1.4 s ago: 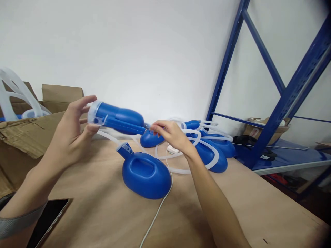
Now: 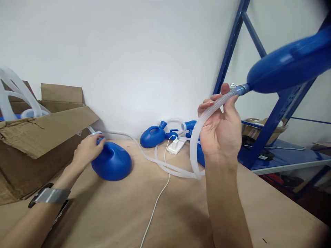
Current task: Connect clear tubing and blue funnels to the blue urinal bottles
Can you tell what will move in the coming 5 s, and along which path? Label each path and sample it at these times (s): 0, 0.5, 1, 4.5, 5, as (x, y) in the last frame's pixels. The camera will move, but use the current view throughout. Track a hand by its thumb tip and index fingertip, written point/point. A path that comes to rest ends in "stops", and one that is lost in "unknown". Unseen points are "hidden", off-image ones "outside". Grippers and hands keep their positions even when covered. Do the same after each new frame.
blue urinal bottle: (112, 162) (111, 166) (83, 160) (64, 168) (64, 168)
blue funnel with handle: (290, 65) (273, 82) (291, 72) (125, 136) (125, 136)
clear corrugated tube: (194, 162) (185, 164) hidden (36, 170) (36, 170)
blue urinal bottle: (200, 154) (200, 154) (200, 154) (160, 178) (157, 178)
blue funnel with handle: (191, 125) (191, 125) (191, 125) (115, 148) (121, 140)
white plastic ring: hidden hidden hidden (100, 151) (106, 136)
translucent plastic cap: hidden hidden hidden (98, 152) (103, 135)
left hand: (106, 139)/(105, 137) (116, 175)/(120, 156) (86, 161)/(86, 147) (112, 171)/(115, 154) (117, 137)/(114, 128)
right hand: (238, 90)/(226, 87) (231, 92)/(214, 92) (301, 80)/(259, 81) (156, 157)/(156, 153) (152, 157)/(153, 152)

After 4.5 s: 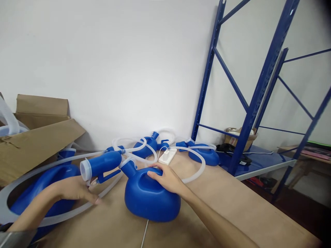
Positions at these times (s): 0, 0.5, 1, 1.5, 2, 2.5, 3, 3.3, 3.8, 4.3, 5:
blue urinal bottle: (152, 195) (149, 195) (130, 199) (144, 193) (136, 196) (142, 194) stops
blue funnel with handle: (103, 165) (110, 156) (108, 154) (112, 156) (110, 155) (127, 160) (130, 165) (131, 162) (163, 136) (143, 155) (142, 154)
white plastic ring: (87, 170) (96, 153) (91, 151) (96, 153) (95, 153) (115, 157) (117, 164) (120, 159) (158, 129) (133, 153) (106, 161)
translucent plastic cap: (84, 171) (92, 153) (88, 151) (93, 153) (91, 153) (111, 157) (115, 164) (113, 161) (100, 175) (96, 185) (87, 206)
left hand: (99, 192)/(104, 172) (108, 153)/(104, 144) (102, 148)/(97, 144) (107, 155)/(103, 146) (105, 155)/(101, 147) (124, 159)/(119, 147) (131, 173)/(121, 157) (128, 163)/(114, 156) (112, 180)/(115, 162) (128, 165)/(129, 156) (112, 170)/(95, 179)
right hand: (148, 172)/(147, 167) (144, 173)/(145, 166) (129, 178)/(126, 169) (140, 168)/(137, 163) (131, 173)/(129, 165) (120, 175)/(119, 142) (122, 179)/(123, 154) (125, 171)/(129, 151) (154, 140)/(157, 128) (135, 167)/(136, 145) (137, 167)/(135, 144)

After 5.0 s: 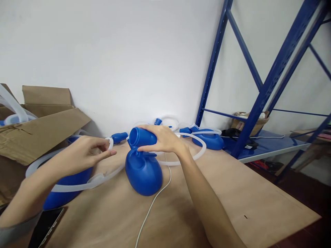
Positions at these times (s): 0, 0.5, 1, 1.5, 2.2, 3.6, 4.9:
blue funnel with handle: (143, 137) (151, 120) (111, 129) (111, 128) (116, 130) (141, 151) (143, 147)
white plastic ring: (109, 144) (107, 172) stops
right hand: (138, 149)/(135, 128) (140, 128)/(148, 108) (126, 135)/(136, 124) (133, 126)/(127, 131) (138, 128)/(134, 132) (168, 125)/(168, 129) (171, 119)/(174, 126)

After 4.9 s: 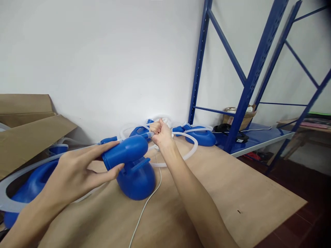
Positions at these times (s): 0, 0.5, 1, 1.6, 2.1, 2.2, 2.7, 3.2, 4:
blue urinal bottle: (137, 180) (137, 180) (137, 180) (133, 177) (140, 178) (141, 182) (144, 186) (146, 187) (147, 189)
blue funnel with handle: (126, 152) (106, 151) (97, 168) (94, 173) stops
left hand: (118, 163)/(116, 145) (114, 144)/(113, 154) unknown
right hand: (160, 119)/(163, 127) (161, 116)/(161, 125) (177, 113)/(172, 117) (120, 146)/(123, 143) (127, 164)/(124, 151) (120, 166)/(125, 154) (115, 156)/(128, 157) (125, 157)/(128, 155) (121, 168)/(123, 155)

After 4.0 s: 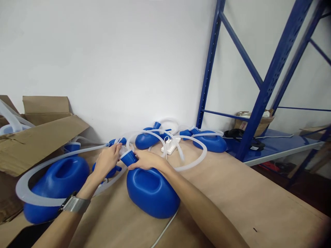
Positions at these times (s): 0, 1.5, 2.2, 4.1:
blue urinal bottle: (153, 192) (156, 191) (158, 192) (163, 180)
blue funnel with handle: (108, 171) (108, 171) (108, 171) (99, 135)
left hand: (121, 141)/(121, 144) (138, 152)/(130, 163) (131, 148)/(115, 160) unknown
right hand: (128, 168)/(130, 155) (128, 178)/(127, 161) (133, 185)/(132, 170) (117, 126)/(124, 122)

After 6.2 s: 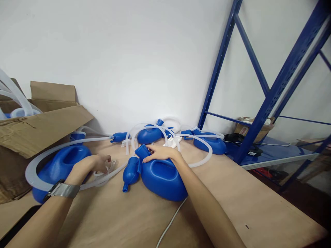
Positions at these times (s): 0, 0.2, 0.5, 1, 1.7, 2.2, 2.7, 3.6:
blue urinal bottle: (163, 178) (164, 181) (163, 182) (162, 183) (164, 185) (163, 185) stops
white plastic ring: hidden (100, 172) (117, 143) (135, 148) (133, 160) (130, 163) stops
right hand: (142, 163)/(141, 155) (140, 168)/(137, 159) (139, 170)/(138, 161) (139, 175)/(136, 159) (139, 179)/(138, 166) (137, 176)/(138, 166) (137, 175)/(138, 165) (136, 176)/(141, 170)

